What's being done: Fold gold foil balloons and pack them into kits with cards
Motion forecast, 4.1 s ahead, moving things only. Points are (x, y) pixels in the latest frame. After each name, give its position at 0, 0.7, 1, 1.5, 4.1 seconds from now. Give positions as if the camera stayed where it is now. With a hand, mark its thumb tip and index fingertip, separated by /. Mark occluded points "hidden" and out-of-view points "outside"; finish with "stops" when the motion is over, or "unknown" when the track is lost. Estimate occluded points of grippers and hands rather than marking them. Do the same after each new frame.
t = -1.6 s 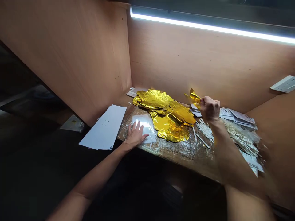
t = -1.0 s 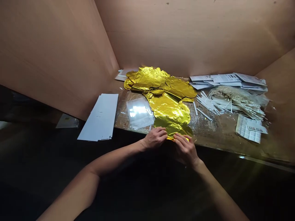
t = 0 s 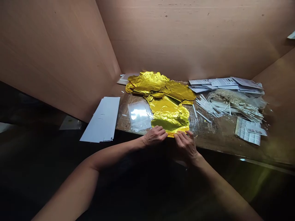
gold foil balloon: (171, 128) (177, 131) (179, 127) (172, 133) hidden
left hand: (165, 135)/(163, 136) (172, 142)/(176, 136) (174, 132)/(174, 132) (171, 132)/(171, 130) (162, 133)/(159, 138)
right hand: (177, 137)/(172, 136) (184, 135)/(185, 138) (181, 134)/(180, 134) (174, 132)/(173, 130) (166, 134)/(165, 135)

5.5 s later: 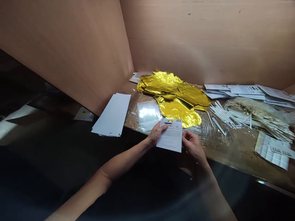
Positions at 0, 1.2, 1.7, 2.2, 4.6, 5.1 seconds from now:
white printed packaging card: (170, 135) (163, 157) (174, 146) (174, 149) (198, 135) (197, 138)
clear plastic sleeve: hidden (160, 134) (174, 145) (174, 147) (198, 136) (197, 139)
left hand: (170, 126)/(170, 123) (165, 121)/(161, 123) (173, 135)/(169, 127) (175, 134)/(174, 129) (193, 141)/(195, 144) (191, 146)/(194, 147)
right hand: (178, 134)/(183, 140) (168, 151)/(162, 149) (178, 145)/(176, 143) (180, 148)/(178, 145) (215, 159)/(211, 157) (202, 149)/(205, 154)

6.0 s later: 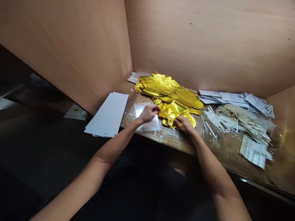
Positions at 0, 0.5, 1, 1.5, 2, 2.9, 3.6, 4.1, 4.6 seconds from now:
gold foil balloon: hidden (188, 98) (185, 103) (184, 109) (174, 138) (175, 139) (180, 137) (171, 143) (170, 151)
left hand: (158, 111)/(161, 112) (173, 129)/(171, 124) (173, 130)/(170, 125) (174, 127)/(177, 119) (165, 147)/(167, 147) (171, 146)/(175, 142) (167, 142)/(168, 136) (173, 137)/(171, 134) (170, 147)/(170, 144)
right hand: (174, 120)/(176, 124) (201, 86)/(200, 96) (182, 104)/(190, 104) (187, 116)/(185, 117) (181, 152)/(177, 151) (181, 141)/(182, 143) (181, 138)/(181, 143) (174, 140)/(172, 139) (181, 133)/(181, 131)

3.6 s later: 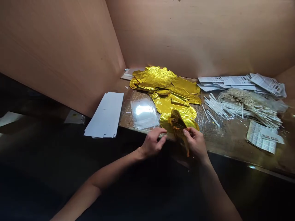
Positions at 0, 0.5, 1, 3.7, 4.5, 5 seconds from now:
gold foil balloon: (180, 130) (170, 137) (170, 145) (161, 137) hidden hidden
white printed packaging card: hidden hidden hidden (94, 107) (171, 151) (173, 131)
left hand: (167, 136)/(167, 131) (171, 131)/(170, 127) (170, 142)/(170, 138) (87, 110)/(86, 118) (164, 136)/(161, 140) (173, 123)/(170, 118)
right hand: (181, 131)/(182, 136) (173, 134)/(172, 133) (180, 125)/(181, 123) (166, 137)/(166, 135) (165, 138)/(167, 140) (183, 127)/(179, 130)

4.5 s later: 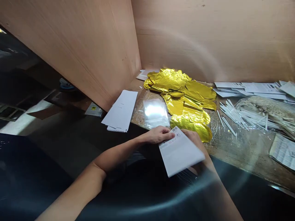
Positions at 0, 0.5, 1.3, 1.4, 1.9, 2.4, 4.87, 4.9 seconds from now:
white printed packaging card: (181, 152) (187, 132) (179, 125) (179, 128) (178, 129) (174, 135) (214, 150) (215, 150)
clear plastic sleeve: hidden hidden hidden hidden (155, 113) (143, 100) (211, 150) (211, 150)
left hand: (175, 136)/(171, 140) (185, 124)/(181, 119) (177, 119)/(177, 116) (178, 120)/(177, 117) (157, 112)/(147, 107) (140, 104)/(141, 110) (199, 159)/(204, 152) (199, 160)/(203, 154)
right hand: (175, 138)/(177, 141) (195, 130)/(190, 132) (188, 122)/(189, 129) (187, 122)/(188, 129) (181, 130)/(181, 129) (179, 136)/(179, 132) (207, 158)/(203, 163) (208, 157)/(204, 163)

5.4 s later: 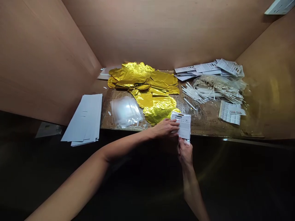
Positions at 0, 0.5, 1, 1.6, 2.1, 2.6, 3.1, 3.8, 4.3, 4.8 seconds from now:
white printed packaging card: (182, 126) (172, 113) (170, 114) (171, 115) (177, 116) (219, 45) (192, 52) stops
clear plastic sleeve: (182, 128) (177, 116) (176, 118) (175, 118) (178, 118) (220, 45) (192, 52) stops
gold foil balloon: (159, 114) (159, 114) (159, 114) (159, 114) (159, 114) (159, 114) (158, 111) (147, 102) (154, 108) (162, 113)
gold foil balloon: hidden hidden hidden hidden hidden (161, 82) (161, 82) (161, 82) (155, 84) (150, 70)
left hand: (178, 135)/(179, 132) (176, 122)/(177, 122) (174, 123)/(176, 125) (173, 125)/(176, 126) (176, 129)/(175, 128) (164, 120)/(169, 120) (158, 109)/(155, 112) (151, 102)/(150, 105) (147, 77)/(147, 76) (140, 62)/(137, 68)
right hand: (180, 137)/(181, 143) (178, 134)/(171, 132) (195, 133)/(193, 132) (204, 148)/(206, 144) (185, 129)/(189, 133) (215, 73)/(219, 76) (167, 115)/(169, 110) (170, 101)/(171, 104) (161, 117)/(161, 113) (165, 121)/(164, 117)

